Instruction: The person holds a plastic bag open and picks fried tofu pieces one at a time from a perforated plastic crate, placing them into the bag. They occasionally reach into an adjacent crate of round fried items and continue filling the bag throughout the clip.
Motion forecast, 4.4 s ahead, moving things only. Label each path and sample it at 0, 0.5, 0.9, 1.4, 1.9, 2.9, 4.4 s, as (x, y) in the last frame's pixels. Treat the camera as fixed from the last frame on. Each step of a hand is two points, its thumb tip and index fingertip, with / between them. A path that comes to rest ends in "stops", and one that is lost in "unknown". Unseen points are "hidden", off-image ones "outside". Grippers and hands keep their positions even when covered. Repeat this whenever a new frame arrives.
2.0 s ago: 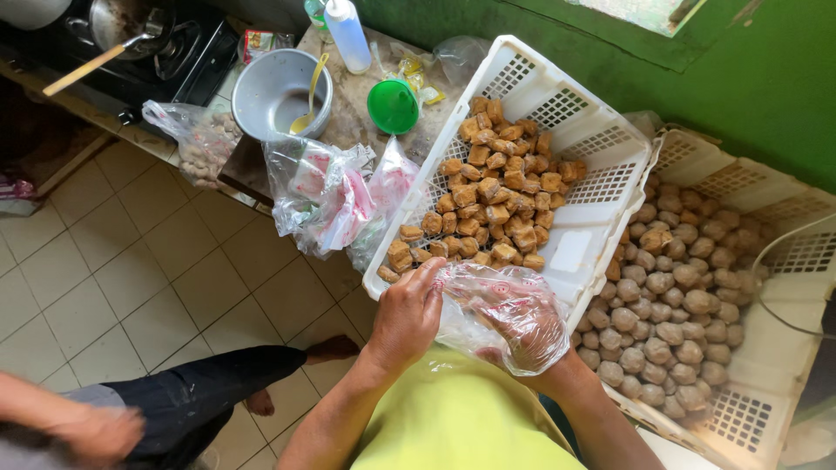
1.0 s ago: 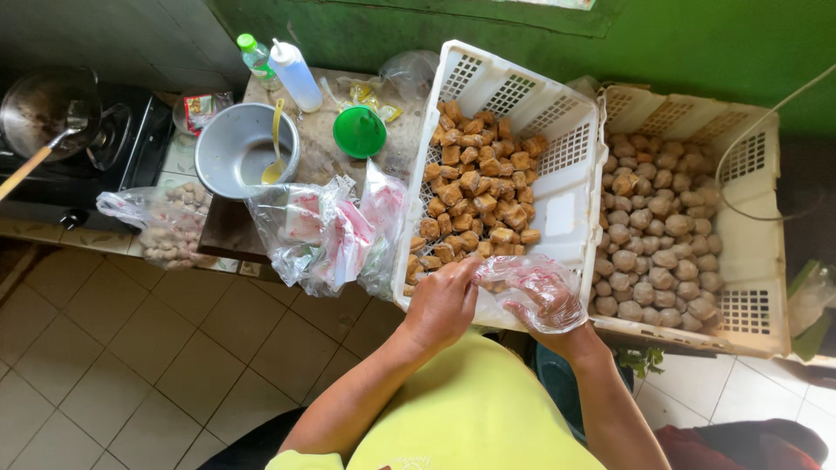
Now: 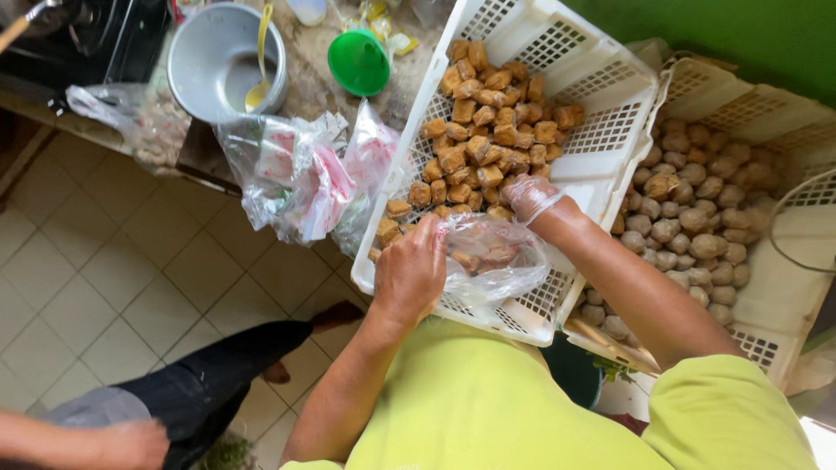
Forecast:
clear plastic bag: (490, 261) (473, 268) (493, 256) (469, 275) (483, 287) (493, 275) (489, 277)
left hand: (443, 229)/(439, 220) (447, 231)/(445, 219) (451, 243)/(445, 232) (443, 263)/(445, 240) (457, 276)/(455, 251) (456, 238)/(459, 234) (450, 227)/(459, 228)
right hand: (512, 202)/(503, 192) (472, 262)/(460, 244) (486, 163)/(479, 137) (490, 272)/(477, 258) (509, 308)/(501, 289) (496, 243)/(484, 236) (481, 214)/(482, 196)

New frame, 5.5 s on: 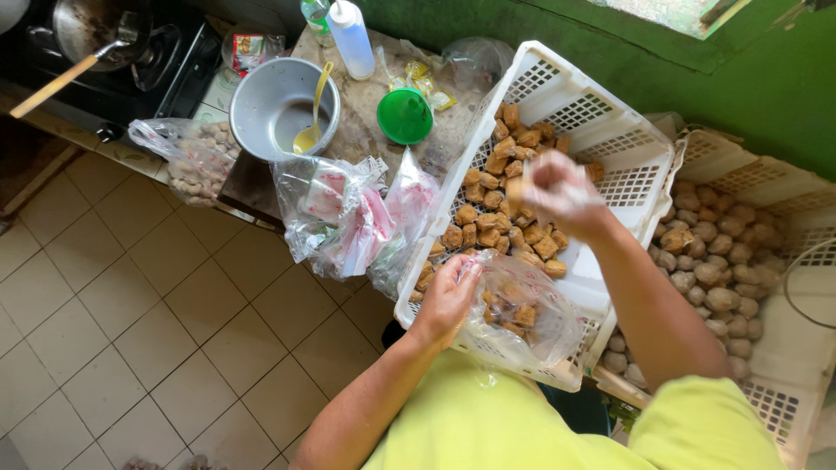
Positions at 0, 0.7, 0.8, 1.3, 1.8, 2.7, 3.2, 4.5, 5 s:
left hand: (479, 266)/(487, 265) (480, 271)/(487, 271) (481, 270)/(488, 271) (482, 272)/(490, 275) (490, 275)/(487, 258) (489, 288)/(484, 279) (495, 302)/(490, 293) (484, 282)/(482, 276) (478, 276)/(476, 268)
right hand: (518, 191)/(529, 186) (467, 184)/(460, 171) (487, 207)/(486, 193) (525, 189)/(537, 169) (510, 316)/(501, 300) (530, 323)/(520, 309) (495, 182)/(482, 169) (505, 181)/(506, 159) (498, 172)/(487, 157)

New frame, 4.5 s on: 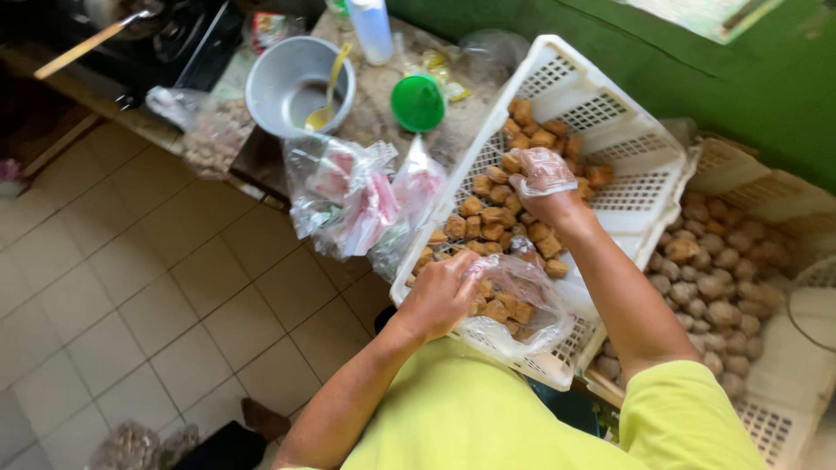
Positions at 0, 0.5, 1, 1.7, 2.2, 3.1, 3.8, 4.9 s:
left hand: (481, 270)/(479, 265) (475, 264)/(475, 257) (475, 264)/(476, 257) (475, 271)/(472, 257) (467, 268)/(470, 257) (468, 267)/(472, 258) (468, 262)/(470, 254) (465, 262)/(466, 250)
right hand: (512, 175)/(515, 153) (506, 166)/(497, 151) (569, 287)/(562, 270) (513, 140)/(507, 127) (500, 261)/(493, 254) (504, 226)/(510, 222) (517, 312)/(498, 290) (503, 216)/(503, 213)

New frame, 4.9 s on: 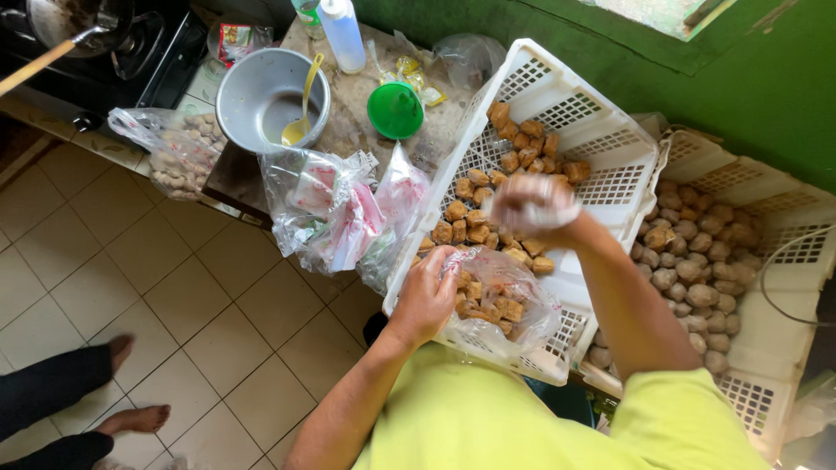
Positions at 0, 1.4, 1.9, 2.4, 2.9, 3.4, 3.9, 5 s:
left hand: (455, 266)/(454, 254) (464, 297)/(461, 256) (472, 290)/(478, 256) (467, 292)/(473, 254) (466, 289)/(464, 255) (459, 275)/(463, 249) (463, 276)/(468, 250) (464, 282)/(462, 253)
right hand: (488, 218)/(488, 215) (508, 197)/(507, 185) (513, 323)/(516, 309) (541, 202)/(531, 183) (550, 194)/(546, 190) (552, 194)/(547, 187) (575, 186)/(575, 170) (557, 142)/(557, 133)

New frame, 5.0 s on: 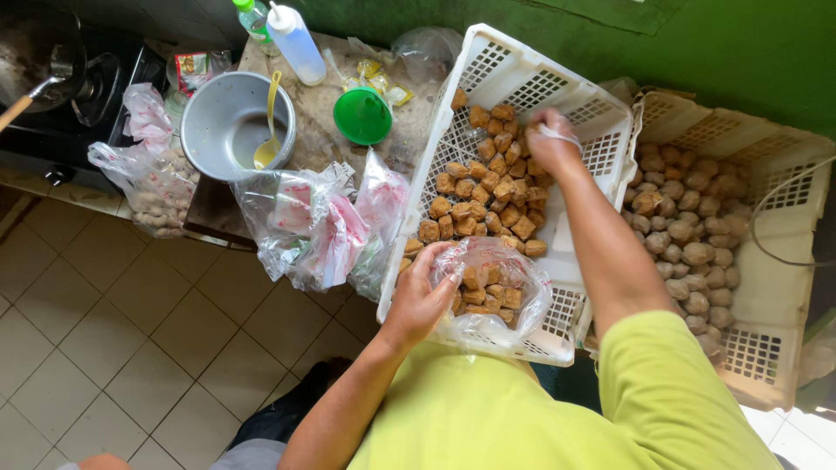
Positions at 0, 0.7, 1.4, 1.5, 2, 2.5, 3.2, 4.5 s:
left hand: (454, 276)/(449, 247) (445, 271)/(442, 239) (455, 274)/(445, 242) (456, 270)/(446, 240) (448, 269)/(437, 232) (456, 272)/(443, 243) (465, 289)/(457, 266) (457, 264)/(465, 262)
right hand: (529, 121)/(528, 111) (492, 125)/(512, 106) (510, 134)/(513, 115) (521, 130)/(532, 113) (484, 145)/(484, 130) (501, 129)/(501, 113) (505, 187)/(497, 181) (506, 209)/(506, 194)

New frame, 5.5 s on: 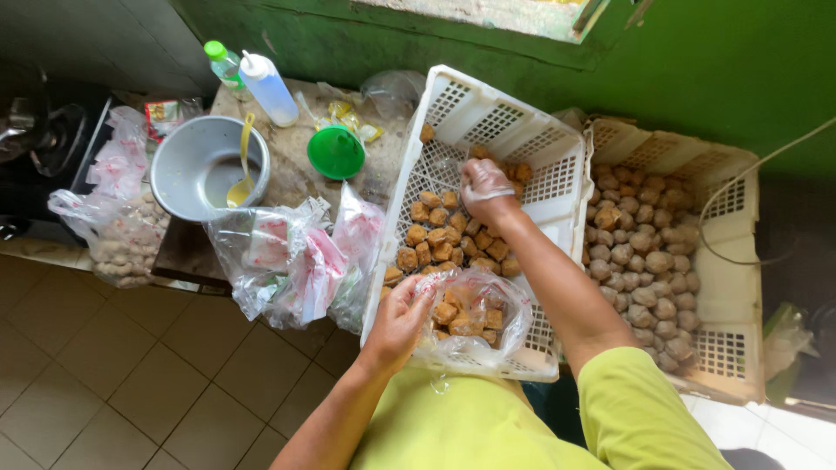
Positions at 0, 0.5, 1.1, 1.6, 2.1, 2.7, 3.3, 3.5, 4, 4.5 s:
left hand: (434, 291)/(443, 284) (428, 282)/(439, 275) (433, 288)/(443, 285) (437, 286)/(439, 272) (440, 296)/(430, 264) (450, 315)/(433, 269) (437, 301)/(431, 264) (442, 294)/(439, 271) (434, 284)/(435, 264) (430, 282)/(434, 264)
right hand: (459, 180)/(456, 166) (478, 323)/(470, 303) (506, 225)/(501, 221) (533, 256)/(521, 233) (463, 318)/(445, 295) (486, 250)/(491, 238) (484, 249)/(483, 249) (466, 221)/(473, 203) (466, 225)/(465, 209) (466, 274)/(458, 264)

